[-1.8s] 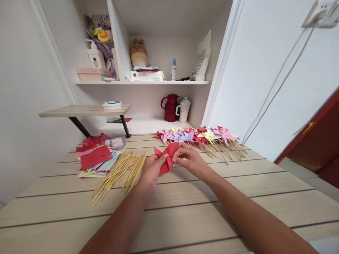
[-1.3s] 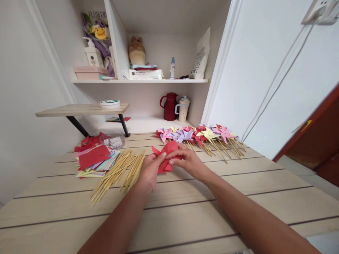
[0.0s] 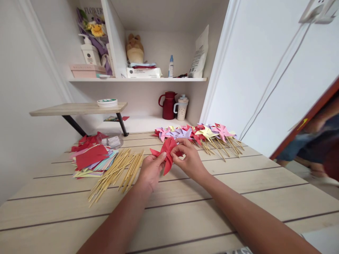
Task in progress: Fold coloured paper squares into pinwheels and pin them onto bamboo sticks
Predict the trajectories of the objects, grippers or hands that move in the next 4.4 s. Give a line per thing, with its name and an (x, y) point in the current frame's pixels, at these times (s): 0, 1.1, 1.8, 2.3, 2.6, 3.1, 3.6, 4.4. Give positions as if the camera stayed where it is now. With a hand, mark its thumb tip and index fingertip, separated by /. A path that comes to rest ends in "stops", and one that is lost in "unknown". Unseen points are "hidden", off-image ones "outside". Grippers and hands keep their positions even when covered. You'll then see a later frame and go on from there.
red paper pinwheel: (166, 154) (170, 155) (170, 154) (175, 148) (172, 150) (169, 152) (158, 150) (161, 152)
left hand: (169, 152)/(168, 154) (169, 155)/(172, 155) (170, 153)/(167, 147) (159, 146)/(154, 138) (175, 152)/(171, 147) (171, 151)/(168, 150) (159, 146)/(158, 147) (162, 149)/(162, 149)
right hand: (173, 153)/(173, 156) (173, 152)/(172, 139) (170, 158)/(169, 158) (174, 150)/(174, 150) (172, 154)/(173, 154) (169, 154)/(169, 155) (169, 157)/(169, 141) (166, 159)/(164, 154)

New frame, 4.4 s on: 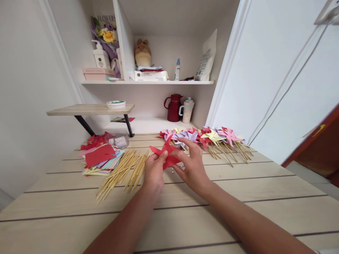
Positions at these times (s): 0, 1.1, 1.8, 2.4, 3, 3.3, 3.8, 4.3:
left hand: (169, 150)/(168, 151) (169, 150)/(168, 153) (163, 148)/(163, 150) (165, 150)/(164, 153) (173, 152)/(171, 155) (178, 155)/(177, 157) (173, 152)/(172, 153) (173, 153)/(172, 155)
right hand: (172, 161)/(171, 156) (173, 157)/(174, 163) (182, 149)/(184, 143) (172, 160)/(166, 157) (176, 158)/(172, 152) (174, 162)/(172, 160) (177, 158)/(176, 157) (174, 161)/(173, 159)

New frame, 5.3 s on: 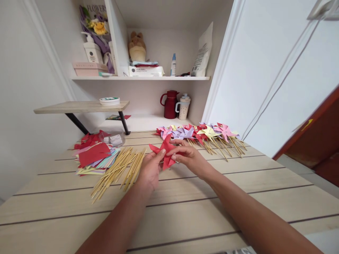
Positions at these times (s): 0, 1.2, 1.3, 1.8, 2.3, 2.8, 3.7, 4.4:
right hand: (171, 156)/(168, 156) (179, 153)/(174, 152) (178, 156)/(174, 153) (174, 160)/(173, 161) (171, 159)/(174, 160) (172, 158)/(174, 158) (172, 156)/(175, 158) (172, 155)/(176, 158)

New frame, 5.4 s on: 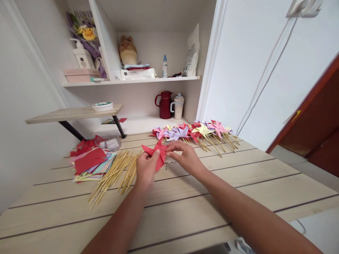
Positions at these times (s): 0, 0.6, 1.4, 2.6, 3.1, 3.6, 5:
red paper pinwheel: (158, 152) (154, 148) (161, 150) (161, 150) (163, 150) (163, 150) (166, 152)
left hand: (161, 150)/(159, 152) (153, 148)/(152, 150) (162, 150)/(162, 152) (162, 150)/(159, 152) (164, 150)/(162, 150) (169, 152)/(164, 146) (165, 154)/(167, 153)
right hand: (167, 153)/(168, 154) (164, 154)/(164, 163) (165, 151)/(168, 162) (164, 154)/(166, 149) (166, 154)/(168, 155) stops

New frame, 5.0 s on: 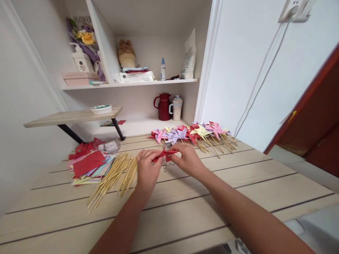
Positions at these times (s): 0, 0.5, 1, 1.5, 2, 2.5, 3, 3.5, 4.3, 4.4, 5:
red paper pinwheel: (164, 154) (164, 154) (164, 155) (162, 152) (148, 149) (142, 150) (143, 150) (145, 151) (147, 152) (148, 153) (151, 155)
left hand: (164, 156)/(165, 155) (165, 157)/(165, 152) (163, 156)/(165, 156) (160, 155)/(161, 155) (150, 153)/(149, 153) (145, 153)/(142, 155) (145, 154)/(143, 155) (148, 153)/(146, 156) (149, 155)/(149, 157) (149, 155)/(149, 157) (153, 156)/(152, 158)
right hand: (170, 154)/(168, 159) (170, 155)/(168, 159) (170, 156)/(168, 160) (175, 146)/(173, 147) (185, 142)/(186, 145) (178, 158)/(176, 159) (174, 158)/(173, 157) (171, 155)/(170, 155) (170, 158)/(168, 157) (170, 158)/(168, 158) (172, 154)/(171, 155)

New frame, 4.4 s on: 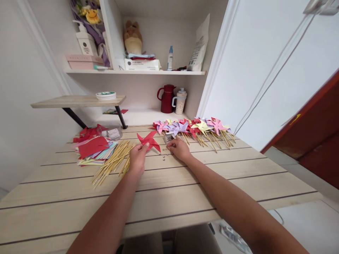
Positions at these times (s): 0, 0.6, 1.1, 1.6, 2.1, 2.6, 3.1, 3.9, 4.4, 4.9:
red paper pinwheel: (149, 141) (152, 143) (154, 143) (152, 141) (154, 141) (158, 141) (159, 141) (160, 140) (161, 143) (162, 144)
small metal pin: hidden (168, 144) (175, 136) (178, 135) (164, 144) (163, 143) (161, 147) (162, 145) hidden hidden
left hand: (150, 143)/(150, 146) (154, 145)/(153, 146) (155, 146)/(154, 147) (153, 144)/(153, 147) (153, 143)/(154, 144) (157, 144)/(159, 142) (158, 144)/(161, 142) (160, 144)/(161, 142) (163, 148)/(164, 146) (163, 149)/(164, 147)
right hand: (170, 148)/(168, 148) (171, 145)/(170, 146) (175, 137)/(175, 137) (178, 135)/(179, 137) (164, 144)/(165, 146) (164, 144)/(165, 146) (162, 147)/(164, 148) stops

